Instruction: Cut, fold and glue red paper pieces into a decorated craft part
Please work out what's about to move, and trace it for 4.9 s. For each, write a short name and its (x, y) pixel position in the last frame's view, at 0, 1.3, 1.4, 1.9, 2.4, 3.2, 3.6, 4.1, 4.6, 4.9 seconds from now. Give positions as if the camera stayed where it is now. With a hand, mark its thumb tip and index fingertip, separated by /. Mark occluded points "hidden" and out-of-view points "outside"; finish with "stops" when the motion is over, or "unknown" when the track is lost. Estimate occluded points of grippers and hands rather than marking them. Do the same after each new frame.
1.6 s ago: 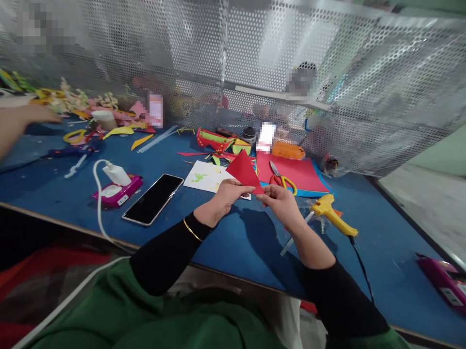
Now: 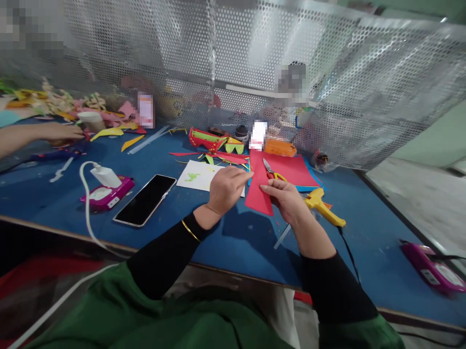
folded red paper piece: (258, 192) (239, 180) (239, 179) (244, 184) (235, 173) (230, 170) stops
red and yellow scissors: (273, 174) (280, 167) (288, 164) (270, 185) (270, 188) (268, 197) stops
left hand: (250, 180)/(253, 176) (237, 174)/(239, 175) (238, 174)/(239, 175) (245, 179)/(244, 181) (248, 183)/(247, 181) (246, 181)/(243, 180) stops
right hand: (258, 186)/(262, 190) (268, 166)/(275, 167) (269, 166)/(276, 168) (255, 194)/(262, 185) (258, 195)/(262, 183) (258, 205)/(260, 191) (259, 207)/(258, 193) (258, 207)/(257, 197) stops

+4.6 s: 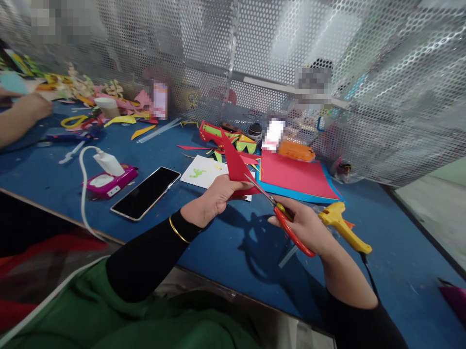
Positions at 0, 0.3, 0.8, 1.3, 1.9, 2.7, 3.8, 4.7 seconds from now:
folded red paper piece: (237, 169) (237, 169) (237, 170) (241, 169) (245, 174) (247, 177) (251, 185) (252, 190)
left hand: (255, 186)/(251, 182) (255, 185)/(251, 182) (253, 185)/(251, 181) (248, 174)/(247, 174) (251, 180)/(251, 179) (245, 172)/(246, 173) (252, 180)/(250, 180) (249, 178)/(249, 180)
right hand: (266, 216)/(266, 202) (267, 217)/(265, 203) (268, 216)/(265, 211) (269, 214)/(269, 211) (267, 218)/(268, 211) (268, 214)/(267, 208) (267, 215)/(267, 215) (264, 219)/(267, 213)

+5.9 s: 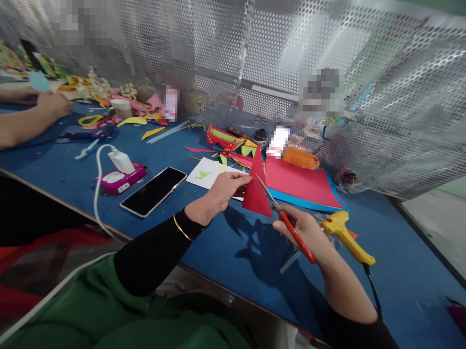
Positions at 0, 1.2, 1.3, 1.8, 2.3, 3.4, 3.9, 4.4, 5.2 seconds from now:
folded red paper piece: (256, 193) (257, 204) (257, 204) (262, 211) (284, 207) (277, 207) (278, 202) (268, 206) (265, 183)
red and yellow scissors: (281, 214) (281, 214) (283, 212) (291, 201) (312, 199) (304, 199) (304, 200) (280, 205) (292, 202)
pointed red paper offcut: hidden hidden hidden (244, 207) (245, 207) (254, 164) hidden hidden hidden
left hand: (252, 178)/(253, 181) (255, 185)/(255, 188) (255, 185)/(256, 187) (260, 191)/(262, 192) (236, 187)/(250, 190) (257, 153)/(254, 146) (275, 170)/(265, 182) (271, 192)/(267, 195) (279, 203)/(273, 201)
right hand: (269, 223)/(271, 216) (269, 218)/(273, 223) (270, 215)/(273, 218) (273, 209)/(279, 195) (290, 199)/(300, 202) (285, 200)/(292, 204) (286, 202)/(291, 194) (285, 208)/(282, 191) (273, 208)/(277, 194)

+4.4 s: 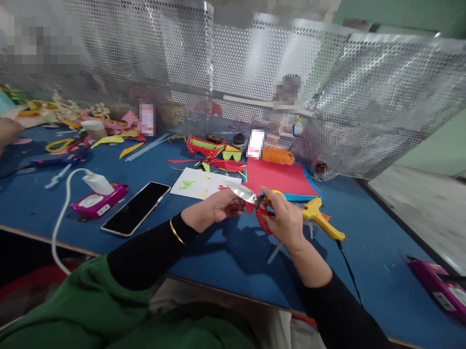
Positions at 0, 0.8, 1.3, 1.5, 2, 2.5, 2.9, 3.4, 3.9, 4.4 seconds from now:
folded red paper piece: (250, 206) (244, 185) (222, 170) (221, 171) (223, 171) (223, 170) (222, 170) (223, 171) (224, 172) (228, 172)
red and yellow scissors: (260, 203) (269, 198) (266, 202) (264, 205) stops
left hand: (251, 193)/(247, 195) (258, 201)/(253, 201) (238, 180)/(238, 180) (237, 181)/(238, 180) (239, 183)/(238, 180) (239, 182)/(240, 182) (240, 182)/(240, 181) (241, 181)/(239, 182) (243, 183)/(240, 184) (240, 178)/(238, 180)
right hand: (264, 205)/(260, 190) (253, 206)/(257, 193) (254, 211)/(257, 201) (253, 213)/(257, 200) (252, 211)/(257, 200) (252, 212)/(256, 204) (252, 214)/(257, 201) (252, 215)/(257, 203) (253, 212)/(257, 206) (253, 211)/(260, 212)

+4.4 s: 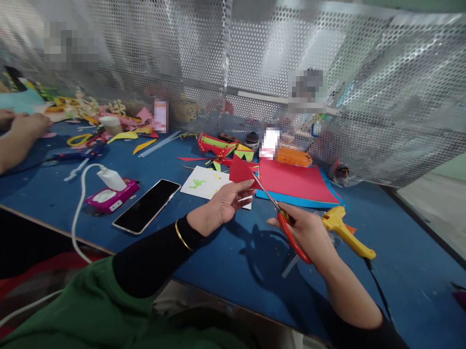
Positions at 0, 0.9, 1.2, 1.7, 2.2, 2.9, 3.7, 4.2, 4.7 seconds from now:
folded red paper piece: (241, 172) (239, 178) (243, 185) (245, 185) (246, 187) (247, 189) stops
left hand: (255, 179)/(251, 181) (250, 184)/(247, 183) (253, 190)/(251, 189) (253, 190)/(252, 189) (250, 179)/(247, 178) (250, 183)/(248, 182) (251, 185)/(249, 186) (249, 179)/(247, 183) (248, 179)/(245, 180)
right hand: (268, 216)/(274, 218) (269, 222)/(273, 210) (267, 222)/(272, 212) (268, 220)/(271, 213) (268, 220)/(273, 210) (267, 221)/(272, 212) (268, 219)/(272, 215) (267, 218)/(272, 215) (274, 210)/(278, 206)

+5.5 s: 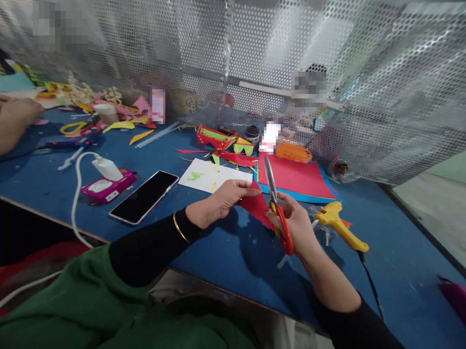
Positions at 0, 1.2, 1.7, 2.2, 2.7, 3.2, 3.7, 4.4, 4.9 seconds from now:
folded red paper piece: (258, 207) (250, 192) (253, 198) (253, 199) (253, 200) (256, 195) (261, 209) (283, 198) (285, 194)
red and yellow scissors: (277, 206) (279, 210) (278, 211) (277, 211) (276, 212) (289, 200) (281, 203) (309, 195) (312, 196)
left hand: (267, 192)/(258, 193) (248, 180)/(247, 178) (251, 186)/(251, 183) (255, 189)/(253, 186) (252, 191)/(252, 187) (251, 185)/(250, 184) (259, 197)/(258, 196) (240, 196)/(240, 196) (248, 186)/(244, 187)
right hand: (262, 215)/(268, 196) (267, 217)/(271, 204) (264, 218)/(269, 204) (263, 217)/(269, 202) (263, 215)/(270, 210) (279, 203)/(276, 199) (265, 212)/(268, 200) (288, 198)/(290, 189) (291, 197)/(295, 187)

